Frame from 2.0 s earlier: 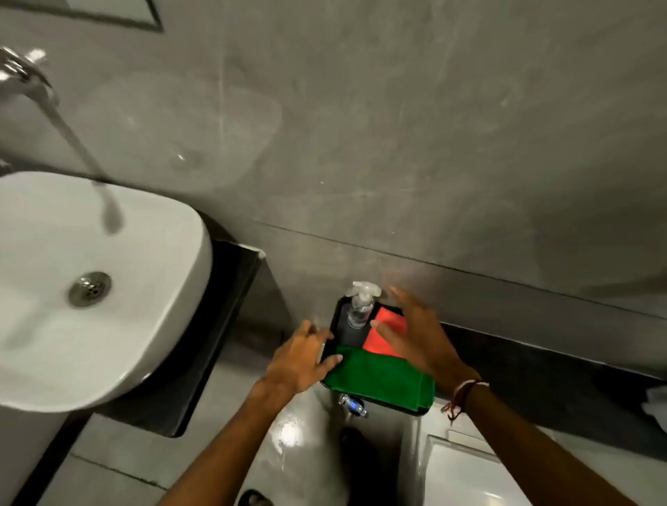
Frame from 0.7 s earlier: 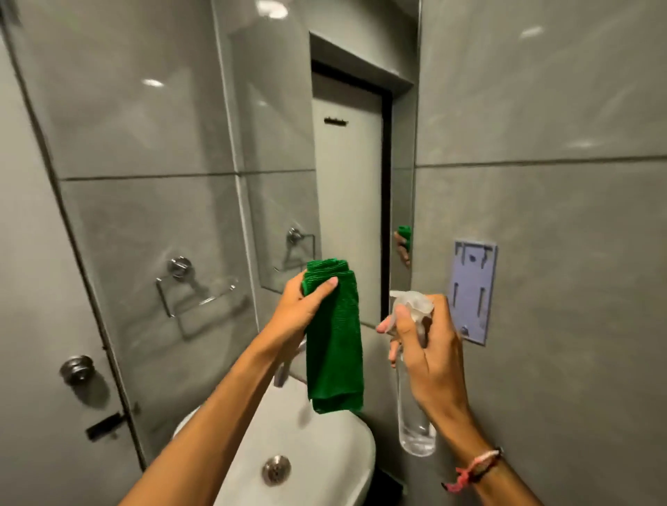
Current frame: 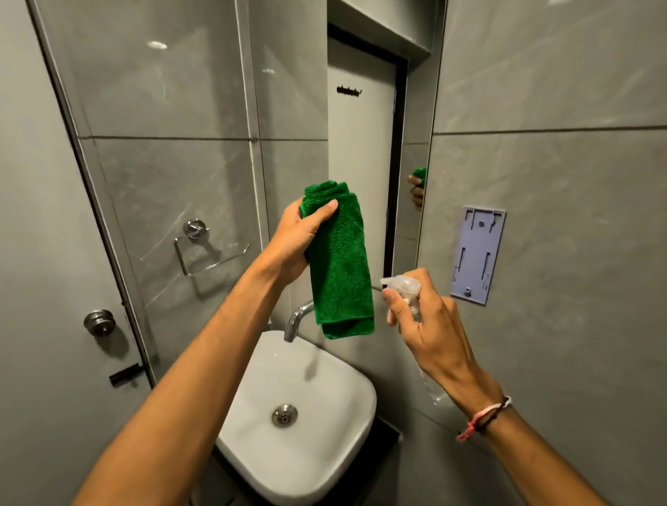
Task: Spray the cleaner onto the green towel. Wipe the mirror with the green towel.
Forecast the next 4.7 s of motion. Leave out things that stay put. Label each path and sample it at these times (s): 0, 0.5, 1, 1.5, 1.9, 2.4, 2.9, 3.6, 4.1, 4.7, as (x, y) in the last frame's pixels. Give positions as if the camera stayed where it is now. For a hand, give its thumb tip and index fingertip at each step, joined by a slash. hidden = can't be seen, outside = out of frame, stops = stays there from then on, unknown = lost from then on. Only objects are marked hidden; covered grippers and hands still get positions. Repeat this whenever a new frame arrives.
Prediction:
green towel: (340, 261) (398, 355) (410, 398) (423, 332) (363, 200) (412, 5) (300, 27) (303, 247) (420, 91) (408, 247)
clear spray bottle: (419, 339) (482, 505) outside hidden hidden hidden hidden hidden hidden hidden
left hand: (337, 205)/(339, 202) (398, 311)/(401, 307) (401, 354)/(401, 352) (414, 276)/(419, 280) (316, 152)/(362, 153) outside (295, 3)/outside (297, 232)/(283, 232) (431, 117)/(422, 79) (423, 267)/(403, 243)
right hand: (391, 289)/(393, 286) (467, 466)/(470, 474) outside (440, 305)/(435, 295) (375, 141)/(381, 151) (491, 10)/outside (479, 10)/outside (473, 13)/outside (496, 12)/outside (477, 115)/(485, 82)

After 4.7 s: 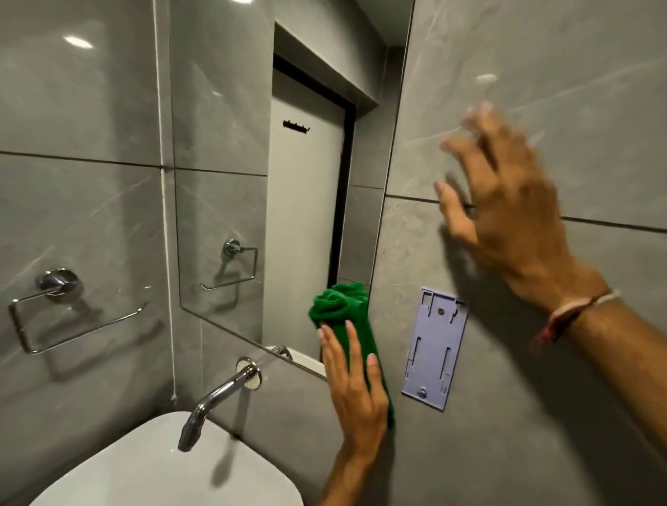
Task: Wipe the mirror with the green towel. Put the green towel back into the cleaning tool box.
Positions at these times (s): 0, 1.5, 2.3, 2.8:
green towel: (351, 329) outside outside outside
left hand: (369, 354)/(346, 321) outside outside outside
right hand: (443, 183)/(452, 144) outside outside outside

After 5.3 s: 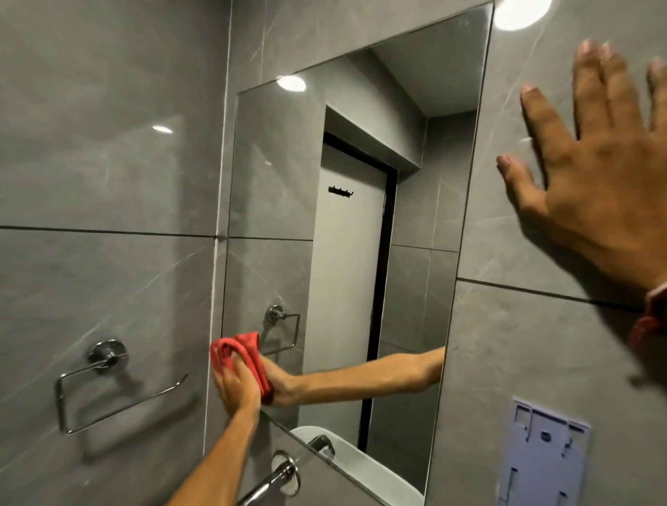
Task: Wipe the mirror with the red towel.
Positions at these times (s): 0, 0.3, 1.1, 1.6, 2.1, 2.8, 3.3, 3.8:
red towel: (231, 363) (248, 346) (266, 349) (405, 400) (390, 382) (566, 110) outside outside
left hand: (236, 356)/(227, 360) (252, 335)/(251, 343) (278, 356)/(257, 344) (426, 454)/(421, 384) (432, 398)/(407, 352) (611, 154)/(537, 72) outside outside
right hand: (503, 158)/(543, 70) (511, 153)/(547, 69) (541, 148)/(565, 70) (539, 158)/(561, 85) (566, 196)/(566, 138) (596, 96)/(572, 122) outside unknown

